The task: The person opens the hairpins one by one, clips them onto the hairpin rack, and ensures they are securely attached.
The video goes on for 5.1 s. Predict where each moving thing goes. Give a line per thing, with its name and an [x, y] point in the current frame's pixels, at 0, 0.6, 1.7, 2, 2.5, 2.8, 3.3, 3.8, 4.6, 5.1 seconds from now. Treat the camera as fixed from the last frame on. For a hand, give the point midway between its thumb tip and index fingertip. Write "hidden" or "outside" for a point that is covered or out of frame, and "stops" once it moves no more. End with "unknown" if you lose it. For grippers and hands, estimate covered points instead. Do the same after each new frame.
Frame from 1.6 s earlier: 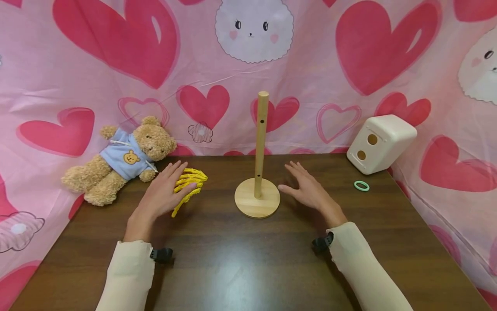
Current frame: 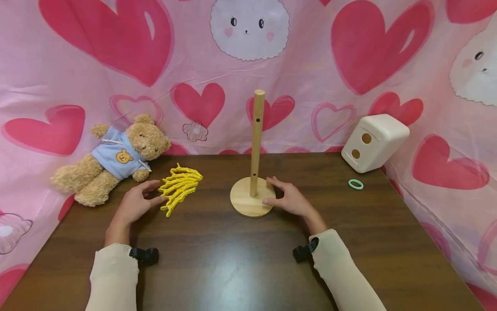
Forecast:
yellow hair clip: [179, 184] [179, 183] [176, 181] [174, 178] [190, 170] [195, 172] [201, 167] [216, 165] [247, 164] [252, 163]
left hand: [161, 190] [160, 194] [157, 186] [156, 181] [172, 177] [177, 175] [186, 171] [202, 168] [233, 166] [239, 166]

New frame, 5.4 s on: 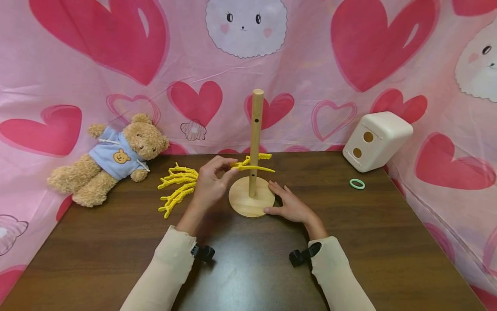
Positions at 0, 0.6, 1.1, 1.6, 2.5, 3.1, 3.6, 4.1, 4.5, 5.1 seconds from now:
left hand: [237, 166] [236, 167] [235, 167] [221, 170] [185, 173] [166, 176] [159, 177] [162, 182] stops

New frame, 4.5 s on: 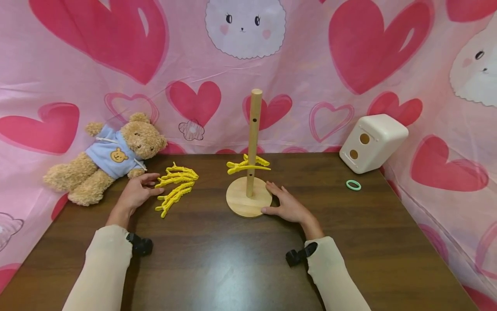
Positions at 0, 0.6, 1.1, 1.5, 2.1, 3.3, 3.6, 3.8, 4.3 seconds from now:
yellow hair clip: [175, 180] [177, 180] [175, 180] [174, 177] [186, 172] [203, 155] [205, 150] [210, 152] [227, 152]
left hand: [159, 183] [159, 184] [158, 185] [156, 181] [167, 172] [181, 159] [184, 157] [190, 157] [208, 156]

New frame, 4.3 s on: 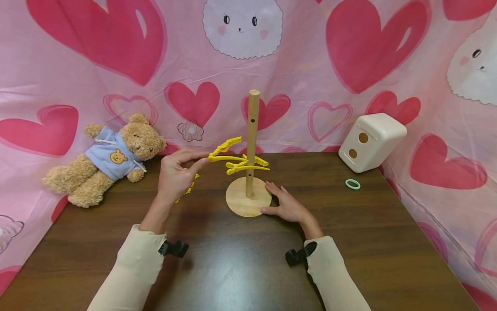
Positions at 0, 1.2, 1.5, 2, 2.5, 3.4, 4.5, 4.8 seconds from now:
yellow hair clip: [225, 152] [250, 158] stops
left hand: [207, 156] [235, 161] [234, 163] [233, 164] [227, 164] [188, 171] [164, 181] [164, 188]

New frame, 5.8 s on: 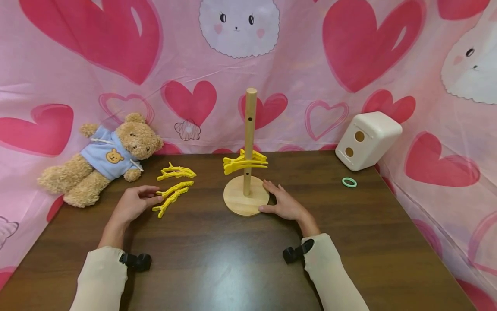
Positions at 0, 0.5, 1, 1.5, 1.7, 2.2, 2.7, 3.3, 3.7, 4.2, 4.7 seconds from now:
yellow hair clip: [175, 187] [176, 188] [175, 187] [170, 183] [166, 178] [168, 175] [175, 170] [181, 170] [189, 165] [199, 162] [203, 149]
left hand: [159, 195] [160, 197] [159, 195] [152, 184] [147, 179] [151, 176] [157, 175] [164, 175] [170, 172] [177, 167] [182, 155]

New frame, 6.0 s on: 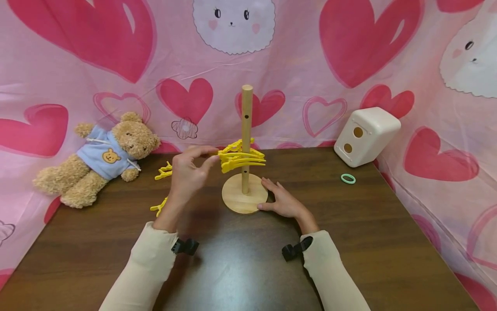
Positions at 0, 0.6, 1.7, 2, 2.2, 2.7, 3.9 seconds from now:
left hand: [216, 153] [225, 152] [226, 154] [224, 155] [218, 156] [201, 159] [163, 188]

